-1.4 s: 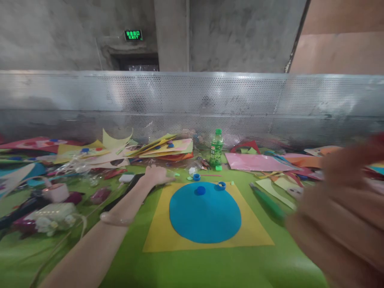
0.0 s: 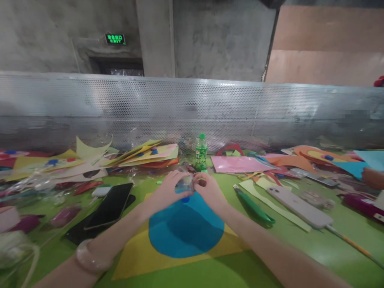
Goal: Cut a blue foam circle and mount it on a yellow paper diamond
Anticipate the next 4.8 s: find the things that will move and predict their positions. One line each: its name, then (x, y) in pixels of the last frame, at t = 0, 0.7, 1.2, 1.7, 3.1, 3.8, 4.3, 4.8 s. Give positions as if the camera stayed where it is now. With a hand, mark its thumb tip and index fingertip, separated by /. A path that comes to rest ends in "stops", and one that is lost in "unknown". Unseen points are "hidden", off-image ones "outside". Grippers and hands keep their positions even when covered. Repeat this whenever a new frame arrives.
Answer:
clear plastic bag of small craft pieces: (185, 183) (188, 183) (188, 185) (189, 181) (189, 183) (155, 184) (153, 187) (153, 187)
left hand: (193, 193)/(193, 177) (185, 177)/(186, 175) (188, 188)/(189, 177) (188, 184)/(186, 189) (189, 183)/(187, 190) (154, 181)/(147, 186) (184, 193)/(183, 189) (187, 194)/(189, 191)
right hand: (196, 186)/(194, 182) (196, 189)/(187, 188) (195, 187)/(193, 194) (194, 184)/(190, 184) (192, 183)/(190, 185) (199, 174)/(195, 175) (194, 182)/(191, 184) (193, 187)/(190, 185)

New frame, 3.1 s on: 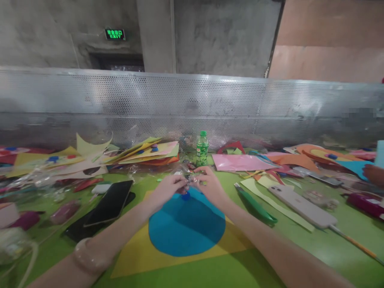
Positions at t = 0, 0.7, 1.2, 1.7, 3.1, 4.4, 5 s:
clear plastic bag of small craft pieces: (190, 181) (155, 181) stops
left hand: (189, 181)/(187, 188) (154, 179)/(147, 184) (184, 190)/(184, 187) (187, 192)/(189, 189) (46, 144)/(28, 138) (182, 179)/(182, 186) (188, 181)/(193, 185)
right hand: (193, 181)/(190, 183) (199, 172)/(195, 173) (195, 180)/(191, 182) (193, 185)/(191, 183) (181, 196)/(177, 199) (194, 182)/(193, 182) (190, 183)/(189, 184)

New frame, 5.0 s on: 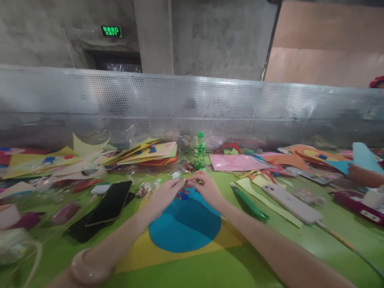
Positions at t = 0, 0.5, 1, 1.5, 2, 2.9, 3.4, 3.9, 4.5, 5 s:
left hand: (186, 182)/(191, 185) (186, 183)/(189, 188) (185, 183)/(189, 187) (185, 196)/(186, 189) (181, 201)/(183, 190) (178, 199)/(183, 201) unknown
right hand: (189, 183)/(188, 184) (188, 185)/(186, 187) (188, 186)/(185, 186) (189, 186)/(187, 187) (188, 186)/(185, 189) (186, 191)/(185, 193) (188, 191)/(184, 193) (189, 191)/(186, 193) (190, 192)/(189, 195) (193, 193)/(190, 195)

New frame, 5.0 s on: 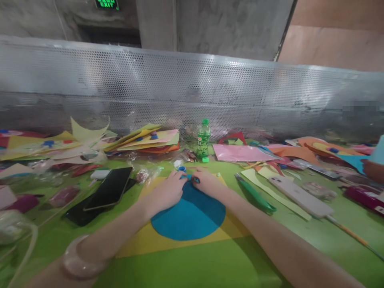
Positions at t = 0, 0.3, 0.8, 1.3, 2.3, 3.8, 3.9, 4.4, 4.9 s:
left hand: (180, 187)/(189, 182) (180, 188)/(189, 183) (180, 188)/(191, 184) (179, 188)/(191, 185) (181, 188)/(187, 189) stops
right hand: (195, 182)/(192, 184) (195, 183)/(193, 185) (195, 185)/(192, 186) (197, 187)/(192, 189) (198, 190)/(197, 194) stops

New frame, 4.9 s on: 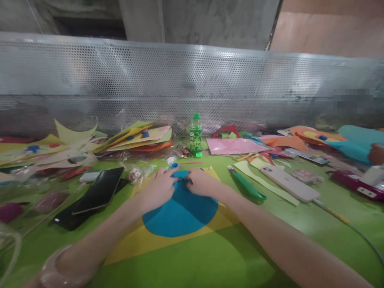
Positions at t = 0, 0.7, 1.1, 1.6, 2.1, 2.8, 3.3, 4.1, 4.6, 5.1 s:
blue bottle cap: hidden hidden hidden hidden hidden hidden hidden hidden (168, 179) (177, 179)
left hand: (173, 185)/(180, 184) (170, 182)/(181, 180) (169, 183)/(182, 182) (169, 182)/(180, 182) (168, 182)/(180, 182) (168, 182)/(180, 182) (166, 184)/(179, 183) (169, 184)/(182, 188) (170, 180)/(172, 177) (178, 181)/(183, 176)
right hand: (189, 183)/(191, 187) (189, 183)/(186, 184) (187, 182)/(187, 186) (187, 181)/(182, 181) (186, 180)/(183, 182) (188, 179)/(184, 183) (187, 181)/(186, 185) (191, 181)/(187, 187) (191, 177)/(182, 179) (191, 177)/(183, 179)

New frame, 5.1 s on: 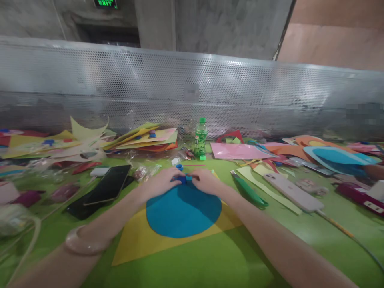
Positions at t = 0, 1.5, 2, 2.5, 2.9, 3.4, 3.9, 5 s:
right hand: (194, 179)/(187, 180) (194, 179)/(185, 180) (193, 180)/(184, 179) (194, 178)/(183, 176) (203, 165)/(195, 163) (180, 181)/(177, 176) (184, 183)/(177, 178) (184, 183)/(180, 185)

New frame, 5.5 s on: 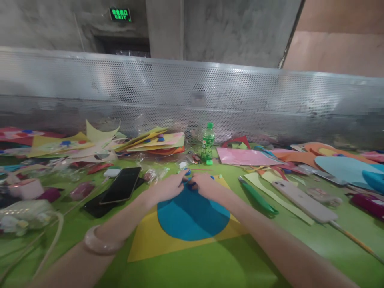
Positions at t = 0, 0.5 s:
right hand: (195, 187)/(189, 188) (196, 182)/(190, 179)

